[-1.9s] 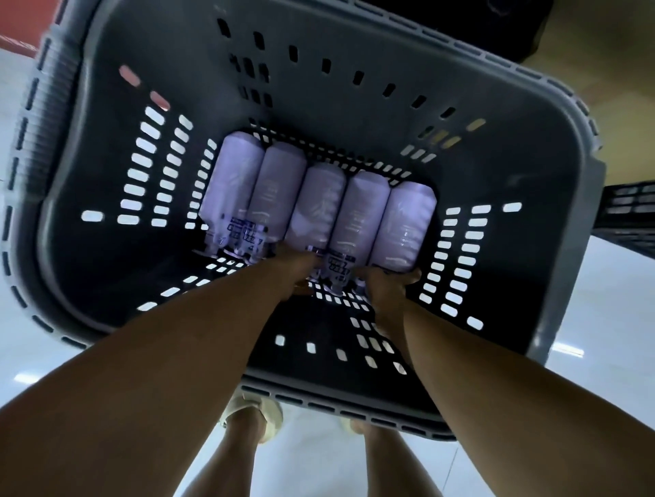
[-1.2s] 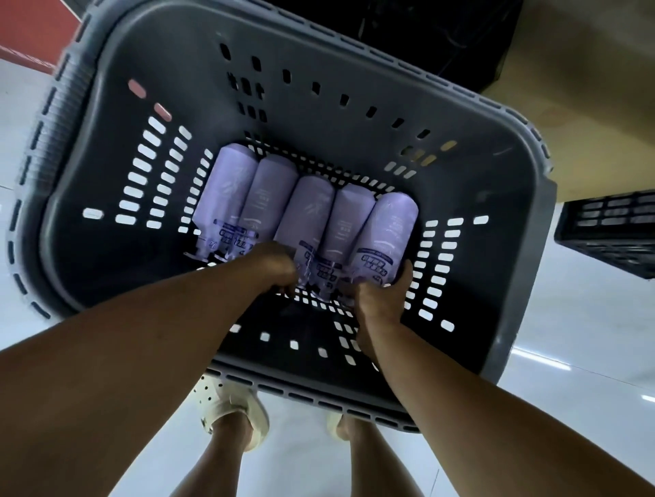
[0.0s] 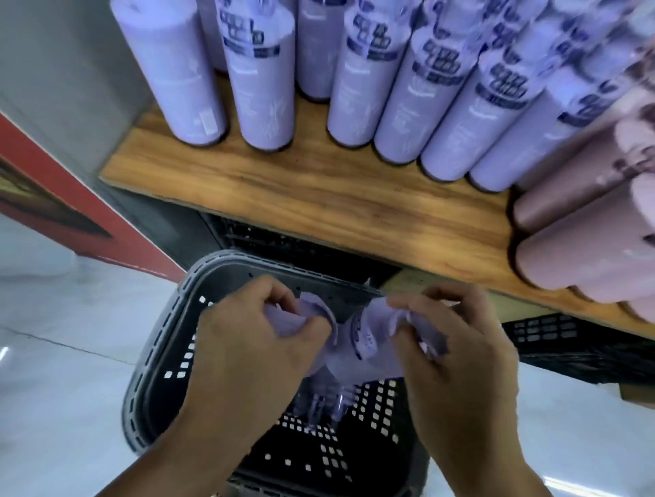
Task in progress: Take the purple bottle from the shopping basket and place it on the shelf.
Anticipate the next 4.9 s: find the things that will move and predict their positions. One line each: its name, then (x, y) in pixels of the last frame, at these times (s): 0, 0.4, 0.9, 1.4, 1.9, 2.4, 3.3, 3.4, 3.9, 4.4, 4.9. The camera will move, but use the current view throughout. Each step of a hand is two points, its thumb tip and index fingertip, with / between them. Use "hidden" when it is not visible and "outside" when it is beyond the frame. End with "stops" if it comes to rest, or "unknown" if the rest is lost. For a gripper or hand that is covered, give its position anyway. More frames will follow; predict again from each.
purple pump bottle: (305, 333) (401, 156) (399, 165) stops
purple pump bottle: (368, 343) (475, 166) (462, 177) (497, 163) stops
purple pump bottle: (274, 348) (274, 348) (274, 348) (274, 348) (274, 348) (273, 347) (275, 342) (273, 342) (273, 344) (272, 344) (243, 343)
purple pump bottle: (327, 363) (327, 363) (327, 363) (327, 363) (327, 363) (328, 361) (326, 361) (327, 360) (332, 362) (338, 355) (302, 379)
left hand: (319, 326)/(296, 329) (508, 4)/(444, 25) (507, 14)/(453, 42) (422, 113)/(408, 107) (292, 358)/(282, 344) (269, 390)/(254, 360) (276, 383)/(257, 373) (280, 390)/(260, 384) (276, 391)/(253, 378) (273, 352)/(263, 345) (247, 350)/(235, 344)
right hand: (400, 325)/(388, 305) (586, 51)/(566, 9) (550, 74)/(534, 48) (503, 195)/(492, 175) (316, 360)/(313, 358) (302, 384)/(327, 360) (301, 379)/(322, 373) (301, 380)/(322, 373) (307, 391)/(341, 375) (337, 372)/(336, 369) (313, 374)/(300, 362)

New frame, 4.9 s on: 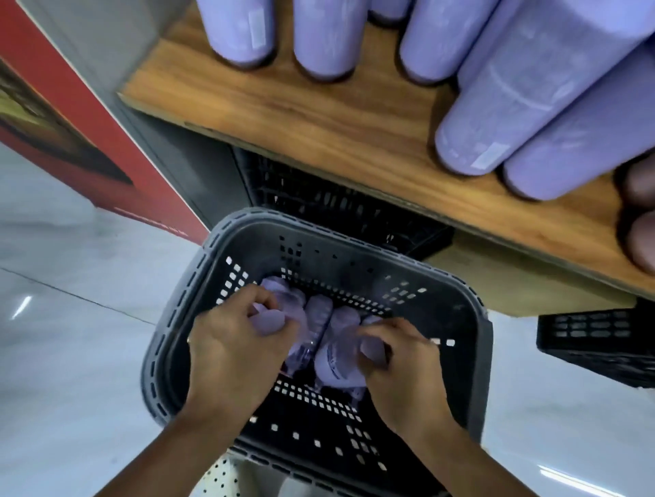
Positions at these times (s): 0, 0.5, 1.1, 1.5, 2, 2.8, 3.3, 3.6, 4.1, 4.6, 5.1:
purple pump bottle: (281, 313) outside (319, 13) (308, 13) (300, 14) stops
purple pump bottle: (343, 359) (426, 68) (416, 52) (414, 64) (429, 66) stops
purple pump bottle: (237, 29) (237, 29) (237, 29) (237, 29) (237, 29) outside outside outside outside outside outside
purple pump bottle: (330, 36) (330, 36) (330, 36) (330, 36) (330, 36) outside outside outside outside outside outside

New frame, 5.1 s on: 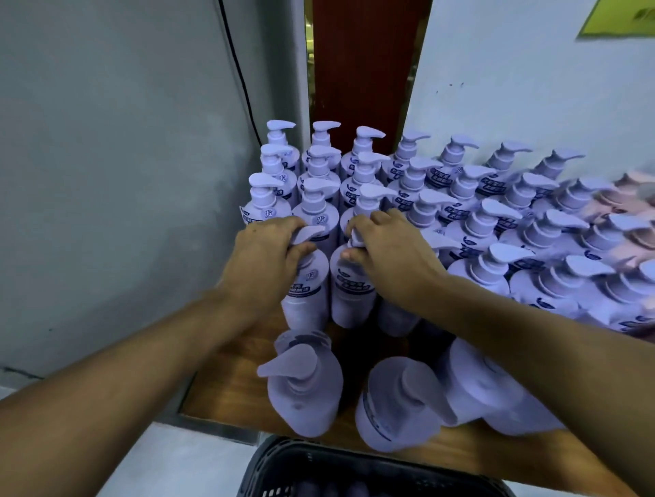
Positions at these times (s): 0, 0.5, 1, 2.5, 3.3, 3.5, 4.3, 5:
purple pump bottle: (305, 387) (305, 387) (305, 387) (253, 332) (253, 261) (247, 263) stops
purple pump bottle: (397, 405) (397, 405) (397, 405) (312, 389) (243, 355) stops
purple pump bottle: (306, 287) (303, 277) (307, 277) (303, 265) stops
left hand: (314, 239)/(306, 231) (315, 223)/(305, 211) (314, 235)/(307, 206) (260, 309)/(250, 279) (253, 237)/(248, 219) (235, 242)/(261, 234) (251, 236)/(250, 209) (248, 223)/(249, 208)
right hand: (346, 246)/(353, 227) (338, 244)/(353, 226) (343, 245)/(354, 221) (286, 357)/(295, 352) (209, 319)/(227, 319) (214, 318)/(227, 317) (214, 320)/(228, 318) (210, 331)/(234, 318)

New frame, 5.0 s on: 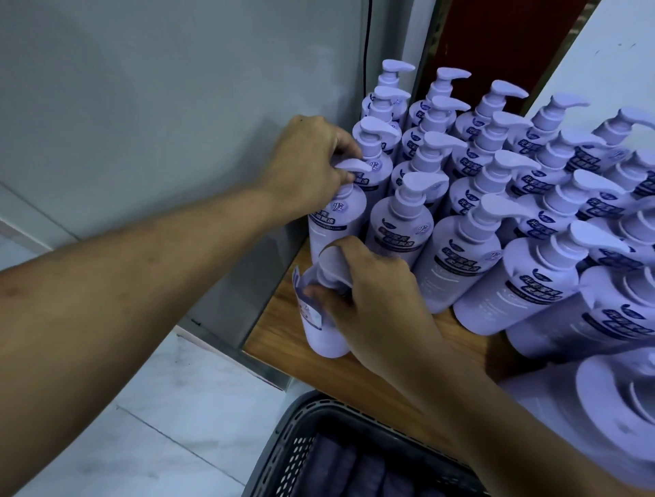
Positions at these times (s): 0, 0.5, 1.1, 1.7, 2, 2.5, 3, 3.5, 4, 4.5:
purple pump bottle: (594, 410) (594, 410) (594, 410) (594, 410) (594, 410) (640, 386) (596, 412) (595, 386) (430, 334) (375, 294)
purple pump bottle: outside outside outside outside outside outside outside outside (551, 389) (436, 315)
purple pump bottle: (337, 217) (342, 216) (350, 193) (346, 211) stops
purple pump bottle: (323, 313) (323, 311) (314, 268) stops
left hand: (355, 172)/(359, 155) (363, 176)/(362, 155) (362, 180)/(362, 155) (373, 168)/(371, 134) (567, 284)/(578, 266) outside outside outside/(634, 359) (482, 324)/(481, 283) (399, 267)/(407, 239)
right hand: (306, 281)/(336, 273) (304, 278)/(329, 266) (296, 234)/(310, 213) (359, 250)/(366, 217) (553, 360)/(550, 351) outside outside outside (623, 369)/(622, 339) (445, 277)/(463, 255)

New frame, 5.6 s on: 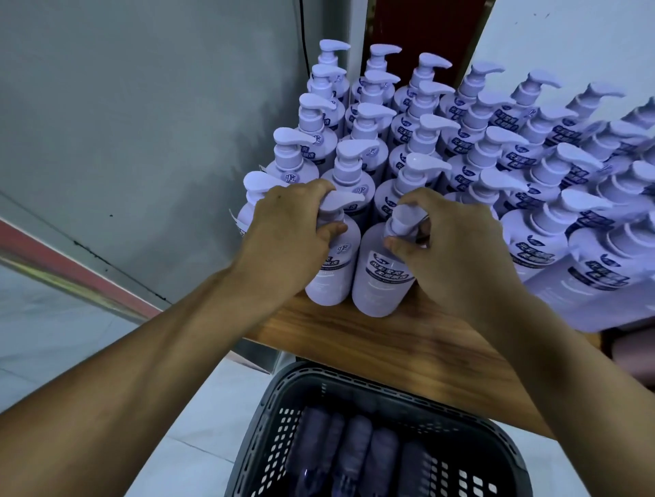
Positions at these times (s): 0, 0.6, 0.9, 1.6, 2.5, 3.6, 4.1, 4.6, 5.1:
purple pump bottle: (386, 268) (388, 385) stops
purple pump bottle: (308, 443) (308, 443) (308, 443) (308, 433) (312, 432) (328, 430) (324, 437) (319, 432) (321, 444)
purple pump bottle: (380, 463) (380, 463) (380, 463) (379, 466) (385, 478) (388, 470) (381, 459) (376, 460) (372, 459)

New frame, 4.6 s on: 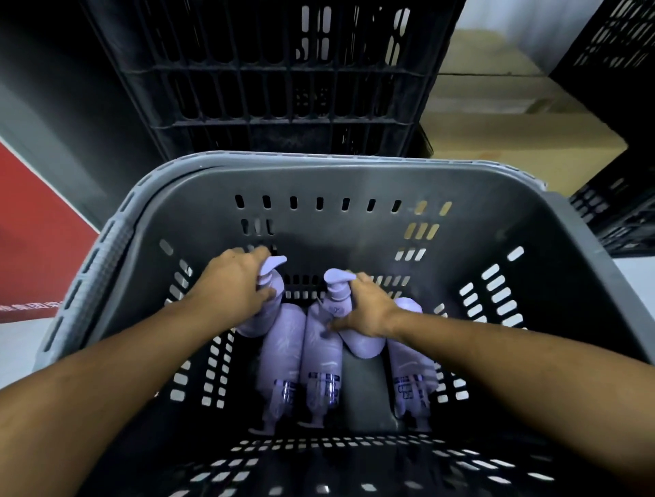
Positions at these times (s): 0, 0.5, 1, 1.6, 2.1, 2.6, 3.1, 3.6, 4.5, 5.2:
purple pump bottle: (260, 305) (265, 305) outside outside outside outside outside stops
purple pump bottle: (353, 323) (347, 286) outside outside outside outside outside stops
purple pump bottle: (321, 357) (321, 357) (321, 357) (321, 357) (321, 357) (321, 357) (321, 357) (316, 344) (333, 327) outside
purple pump bottle: (409, 357) (409, 357) (409, 357) (409, 357) (409, 357) (409, 357) (409, 357) (402, 349) (374, 305) (503, 45)
left hand: (276, 282)/(266, 259) (278, 279)/(255, 271) unknown
right hand: (328, 326)/(333, 282) (325, 294)/(342, 262) unknown

